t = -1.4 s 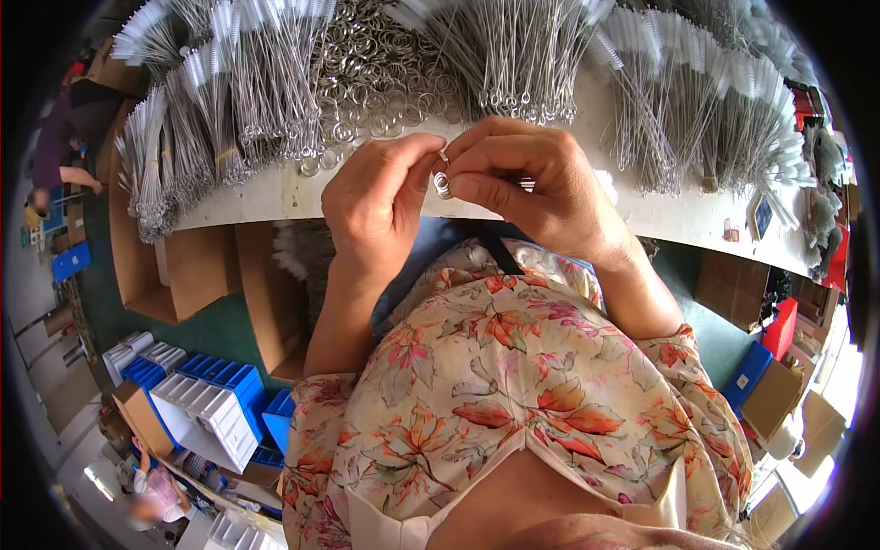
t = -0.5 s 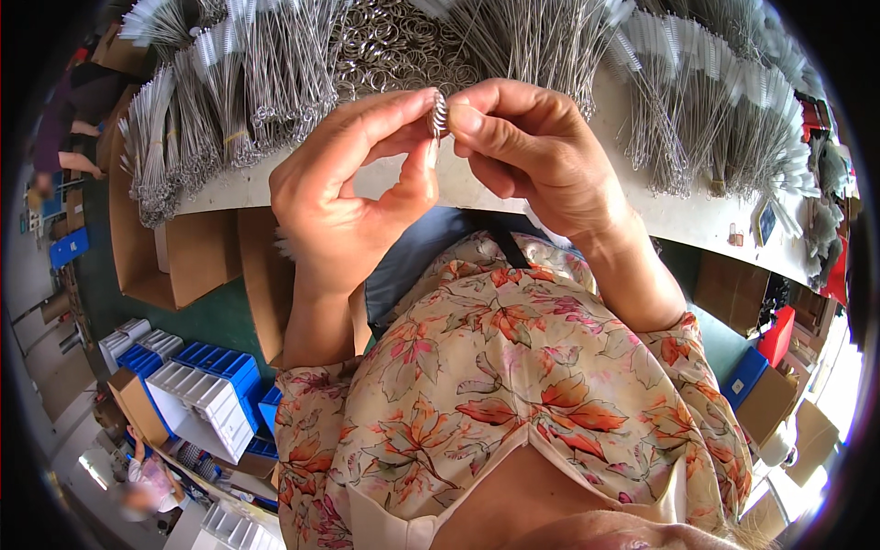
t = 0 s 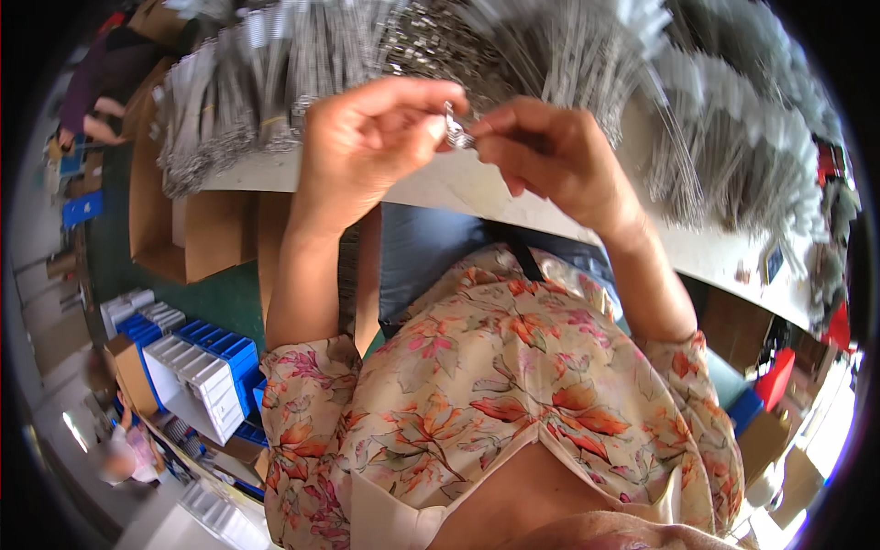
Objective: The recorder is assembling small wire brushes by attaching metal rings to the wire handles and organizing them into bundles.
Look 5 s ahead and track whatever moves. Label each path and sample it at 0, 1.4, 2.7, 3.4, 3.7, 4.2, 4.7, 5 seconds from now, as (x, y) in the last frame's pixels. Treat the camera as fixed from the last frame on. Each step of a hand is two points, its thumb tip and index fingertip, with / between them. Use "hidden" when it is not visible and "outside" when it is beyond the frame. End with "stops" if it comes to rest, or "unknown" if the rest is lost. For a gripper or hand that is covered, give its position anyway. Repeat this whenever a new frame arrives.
wire brush set with white bristles: (462, 136) (584, 202) stops
metal split ring: (450, 121) (489, 196) (489, 196) (489, 196) (489, 196) (489, 196) (489, 196) hidden
bunch of small wire brushes: hidden hidden hidden hidden hidden hidden (675, 117) (466, 119)
left hand: (435, 125)/(452, 91) (234, 79)/(230, 92) (325, 24)/(318, 33) (298, 23)/(299, 28) (289, 16)/(289, 25) (299, 57)/(315, 42) (613, 95)/(625, 87) (578, 85)/(582, 66)
right hand: (486, 156)/(480, 151) (525, 153)/(526, 139) (683, 136)/(683, 137) (737, 208)/(726, 192) (802, 204)/(802, 201) (819, 186)/(821, 194) (751, 82)/(724, 62) (704, 155)/(667, 108)

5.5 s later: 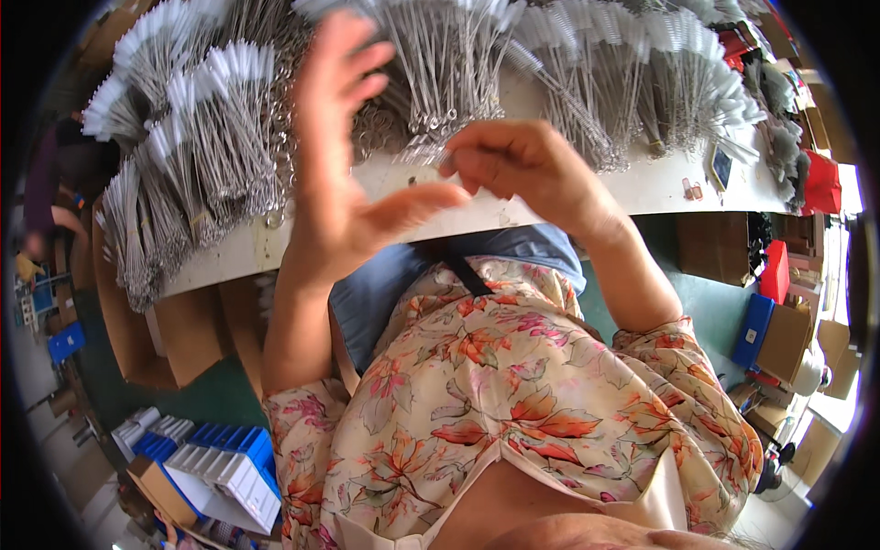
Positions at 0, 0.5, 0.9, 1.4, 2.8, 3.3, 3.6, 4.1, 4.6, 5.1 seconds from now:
wire brush set with white bristles: (484, 188) (484, 188) (484, 188) (463, 208) (380, 203) (413, 242) (335, 274) (249, 361) (283, 297) hidden
metal split ring: hidden hidden (389, 213) (378, 212) (358, 165) (365, 225) (300, 218) (244, 325) hidden hidden
bunch of small wire brushes: (451, 158) (472, 235) (584, 205) (471, 210) (385, 178) (413, 244) (335, 277) (250, 359) (284, 297) hidden
left hand: (465, 194)/(344, 24) (470, 257)/(459, 229) (386, 216)/(375, 220) (359, 215)/(371, 203) (328, 151)/(352, 144) (350, 202)/(358, 192) (266, 208)/(297, 177) (237, 316)/(246, 318) (312, 289)/(308, 290) (98, 230)/(96, 220)
right hand: (462, 158)/(446, 169) (471, 239)/(474, 254) (524, 204)/(523, 201) (414, 229)/(409, 219) (398, 167)/(388, 162) (414, 218)/(397, 206) (332, 242)/(327, 220) (350, 235)/(355, 230) (348, 250)/(349, 248) (362, 220)/(361, 217)

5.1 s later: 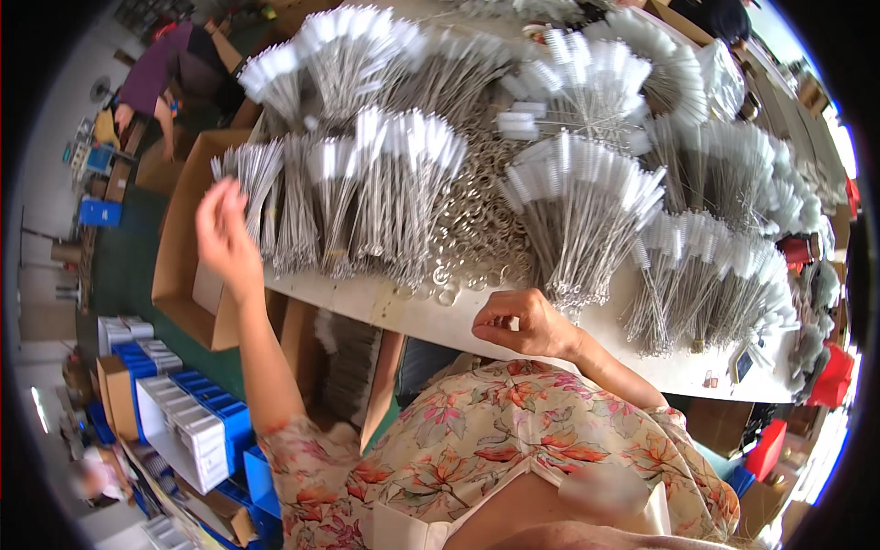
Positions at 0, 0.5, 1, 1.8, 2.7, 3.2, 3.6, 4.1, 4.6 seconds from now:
wire brush set with white bristles: hidden hidden (339, 16) outside (332, 163) (305, 200) (603, 172) (614, 320) (537, 347)
left hand: (231, 196)/(229, 183) (336, 60)/(325, 61) (331, 37)/(334, 38) outside (322, 199)/(349, 188) (304, 229)/(332, 222) (586, 204)/(595, 180) (569, 322)/(589, 310) (527, 347)/(533, 336)
right hand: (482, 333)/(480, 328) (676, 256)/(672, 251) (657, 150)/(658, 148) (769, 172)/(772, 181) (665, 76)/(659, 74) (706, 40)/(698, 38) (592, 187)/(572, 164) (645, 270)/(626, 271) (548, 343)/(543, 343)

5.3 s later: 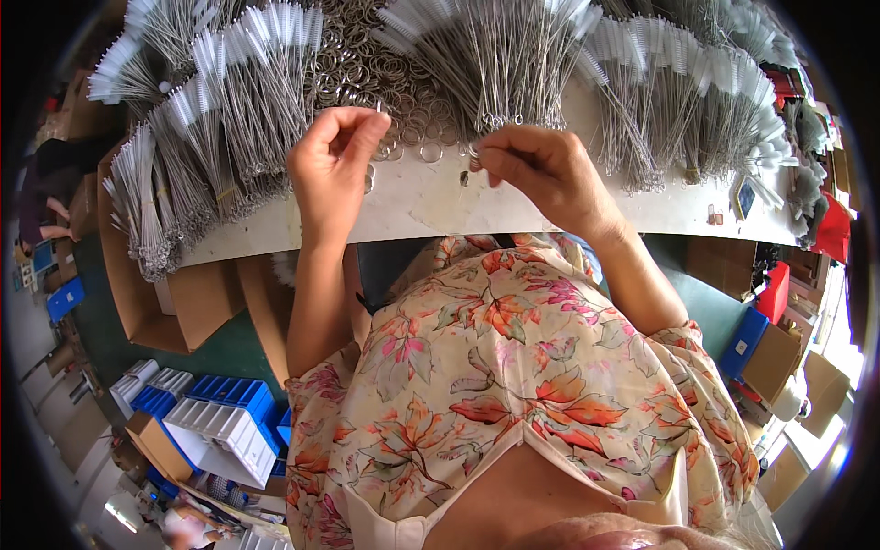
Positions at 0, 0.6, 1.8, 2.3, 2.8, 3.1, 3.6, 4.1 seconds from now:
wire brush set with white bristles: (481, 155) (540, 146) (502, 200) (490, 184) stops
metal split ring: (380, 110) (425, 139) (408, 208) (398, 212) stops
bunch of small wire brushes: hidden hidden hidden hidden (97, 176) (119, 184) (148, 194) (121, 157)
left hand: (385, 122)/(379, 127) (418, 146)/(415, 107) (302, 107)/(308, 97) (266, 74)/(262, 87) (108, 162)/(118, 165) (186, 148)/(182, 157) (151, 163)/(152, 168) (121, 126)/(120, 121)
right hand: (488, 160)/(479, 156) (450, 173)/(447, 165) (434, 216)/(426, 209) (436, 85)/(432, 75) (443, 34)/(448, 27) outside (616, 105)/(621, 102) (653, 151)/(657, 158)

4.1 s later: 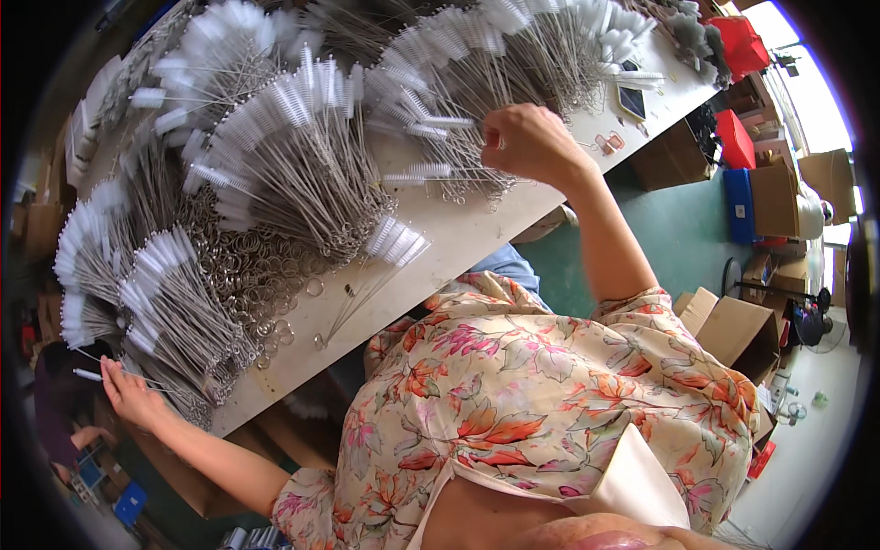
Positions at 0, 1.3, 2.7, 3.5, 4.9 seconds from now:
wire brush set with white bristles: (371, 282) (371, 282) (371, 282) hidden (358, 306)
bunch of small wire brushes: (121, 382) (178, 346) (221, 300) (360, 221) (364, 300)
left hand: (108, 361)/(105, 356) (162, 337)/(172, 311) (221, 290)/(236, 273) (364, 241)/(361, 225) (285, 340)/(281, 330)
right hand: (495, 145)/(506, 147) outside (513, 116)/(509, 112) (338, 126)/(312, 144) (327, 332)/(322, 330)

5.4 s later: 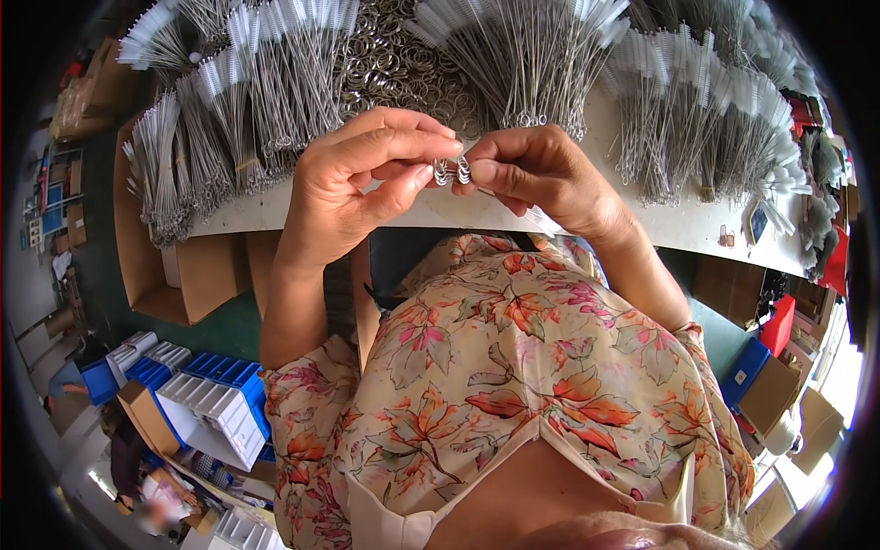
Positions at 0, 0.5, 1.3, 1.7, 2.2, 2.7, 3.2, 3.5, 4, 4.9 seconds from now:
wire brush set with white bristles: (488, 190) (498, 166) (498, 159) (496, 164) (486, 144) (505, 149) (402, 173) (260, 257) (294, 265) hidden
metal split ring: (440, 172) (476, 137) (480, 127) (480, 122) (463, 90) (469, 81) (394, 92) (221, 205) hidden hidden
bunch of small wire brushes: (495, 190) (495, 166) (493, 159) (491, 163) (480, 142) (497, 145) (403, 165) (264, 247) (296, 263) hidden
left hand: (419, 171)/(446, 150) (452, 144)/(464, 77) (455, 127)/(451, 63) (436, 126)/(453, 70) (449, 73)/(457, 77) (428, 59)/(457, 55) (355, 71)/(399, 52) (205, 176)/(241, 163) (339, 240)/(338, 236) outside
right hand: (472, 168)/(464, 187) (500, 125)/(478, 136) (501, 118)/(485, 125) (497, 134)/(484, 135) (507, 112)/(488, 115) (502, 100)/(487, 99) (408, 130)/(405, 113) (410, 163)/(412, 153) (431, 214)/(431, 209) (505, 169)/(494, 169)

